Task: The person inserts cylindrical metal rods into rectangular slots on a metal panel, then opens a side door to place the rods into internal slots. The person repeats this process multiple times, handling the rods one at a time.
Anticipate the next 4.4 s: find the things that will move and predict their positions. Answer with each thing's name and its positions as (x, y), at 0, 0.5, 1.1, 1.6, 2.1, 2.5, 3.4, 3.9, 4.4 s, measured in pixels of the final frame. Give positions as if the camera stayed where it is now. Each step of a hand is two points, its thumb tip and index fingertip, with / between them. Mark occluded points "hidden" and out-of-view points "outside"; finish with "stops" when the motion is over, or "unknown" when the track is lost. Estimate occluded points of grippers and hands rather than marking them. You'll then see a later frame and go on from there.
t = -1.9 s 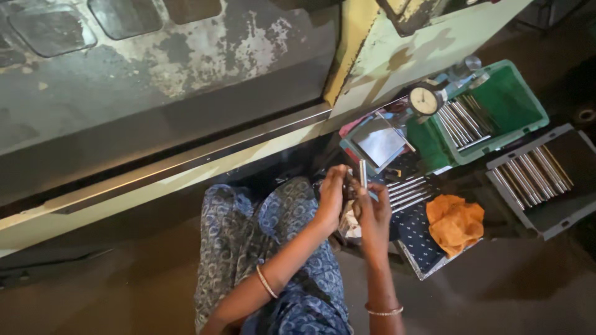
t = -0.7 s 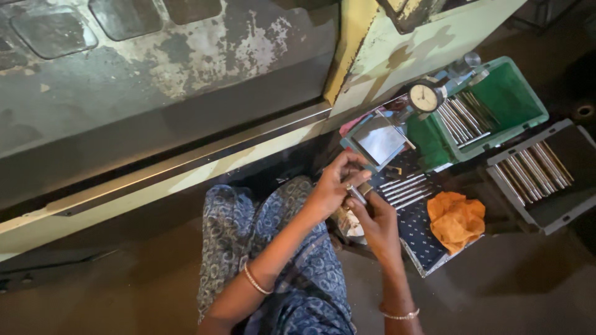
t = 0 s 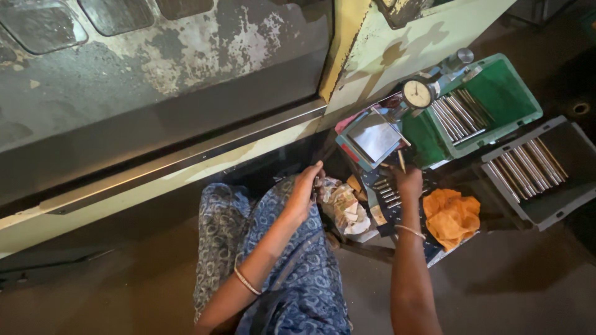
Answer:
shiny steel rod: (402, 164) (392, 192) (359, 183) (331, 180) (329, 179) (328, 182) (318, 187) (330, 168) (404, 112)
flat snap gauge with yellow mark: (388, 169) (368, 177) (328, 186) (322, 187) (316, 189) (318, 187) (306, 194) (319, 176) hidden
left hand: (317, 167)/(320, 182) (349, 192)/(350, 194) (322, 178)/(327, 183) (316, 169)/(327, 173) (316, 169)/(322, 175) (317, 166)/(323, 175) (293, 167)/(311, 174) (293, 159)/(319, 154) (306, 167)/(312, 161)
right hand: (388, 161)/(394, 168) (374, 187)/(374, 191) (347, 183)/(347, 186) (343, 197)/(345, 181) (343, 199)/(342, 188) (336, 201)/(335, 189) (320, 191)/(324, 184) (329, 185)/(338, 178) (401, 117)/(409, 113)

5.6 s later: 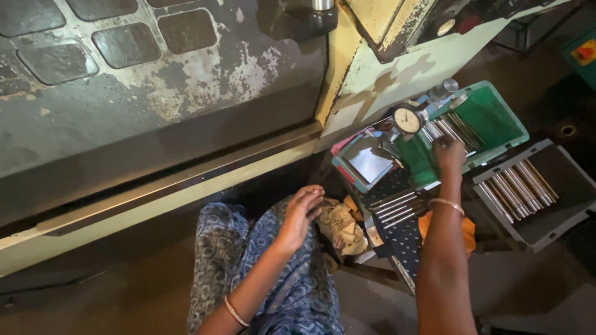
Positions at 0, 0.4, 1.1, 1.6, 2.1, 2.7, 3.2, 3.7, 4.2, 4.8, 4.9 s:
shiny steel rod: hidden hidden (389, 195) (385, 189) (328, 175) (293, 91) (233, 69) (239, 57) (242, 59) stops
left hand: (313, 194)/(318, 191) (315, 191)/(320, 189) (373, 181)/(372, 188) (367, 197)/(371, 178) (324, 182)/(325, 154) (207, 42)/(179, 6) (195, 57)/(158, 15) (193, 52)/(147, 11) stops
right hand: (436, 135)/(438, 133) (440, 136)/(442, 141) (398, 171)/(415, 166) (404, 196)/(404, 188) (358, 178)/(339, 175) (280, 76)/(279, 54) (221, 64)/(213, 36) (228, 52)/(226, 22) stops

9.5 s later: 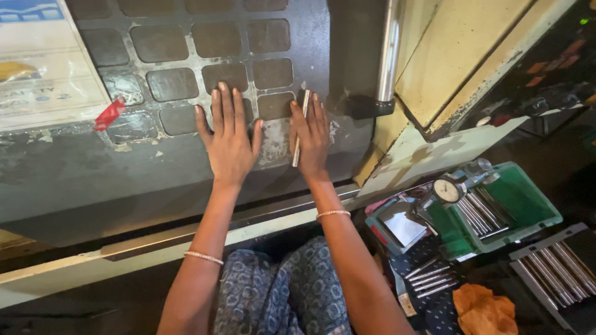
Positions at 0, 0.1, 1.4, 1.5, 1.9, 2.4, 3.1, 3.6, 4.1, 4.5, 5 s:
shiny steel rod: (301, 128) (301, 128) (309, 130) (308, 130) (298, 124) (292, 125) (278, 135) stops
right hand: (292, 120)/(294, 102) (294, 120)/(296, 102) (302, 119)/(307, 107) (301, 119)/(304, 108) (287, 119)/(292, 99) (281, 116)/(289, 98) (267, 129)/(268, 110) stops

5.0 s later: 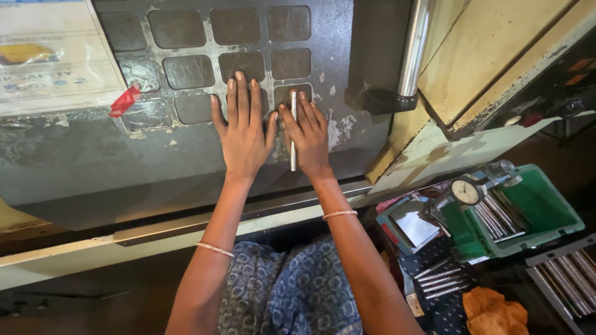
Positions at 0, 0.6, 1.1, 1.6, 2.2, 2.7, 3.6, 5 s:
shiny steel rod: (293, 130) (294, 131) (293, 132) (293, 135) (300, 134) (298, 134) (305, 134) (415, 202)
left hand: (274, 112)/(252, 82) (274, 111)/(252, 82) (274, 112)/(252, 82) (274, 111)/(252, 82) (276, 113)/(253, 82) (275, 113)/(252, 83) (275, 114)/(252, 82) (421, 56)/(407, 45)
right hand: (284, 124)/(282, 105) (285, 125)/(283, 106) (286, 127)/(283, 106) (287, 127)/(283, 108) (289, 126)/(302, 103) (289, 124)/(297, 101) (295, 124)/(313, 101) (420, 189)/(406, 186)

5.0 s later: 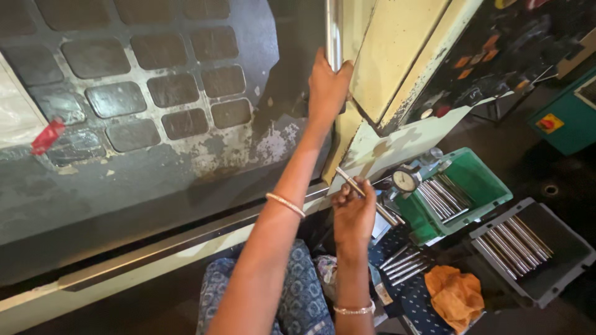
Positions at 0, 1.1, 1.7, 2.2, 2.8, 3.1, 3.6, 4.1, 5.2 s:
shiny steel rod: (366, 196) (353, 197) (362, 199) (355, 199) (354, 201) (353, 202) (351, 204) stops
left hand: (348, 62)/(336, 53) (348, 61)/(335, 56) (349, 66)/(338, 59) (354, 67)/(343, 64) (355, 68)/(344, 66) (355, 68)/(344, 66) (354, 69)/(344, 58) (354, 68)/(343, 60) (354, 69)/(343, 65)
right hand: (368, 183)/(357, 182) (353, 185)/(344, 182) (374, 191)/(357, 183) (363, 191)/(350, 191) (360, 193)/(349, 192) (359, 194)/(349, 194) (357, 195)/(346, 194) stops

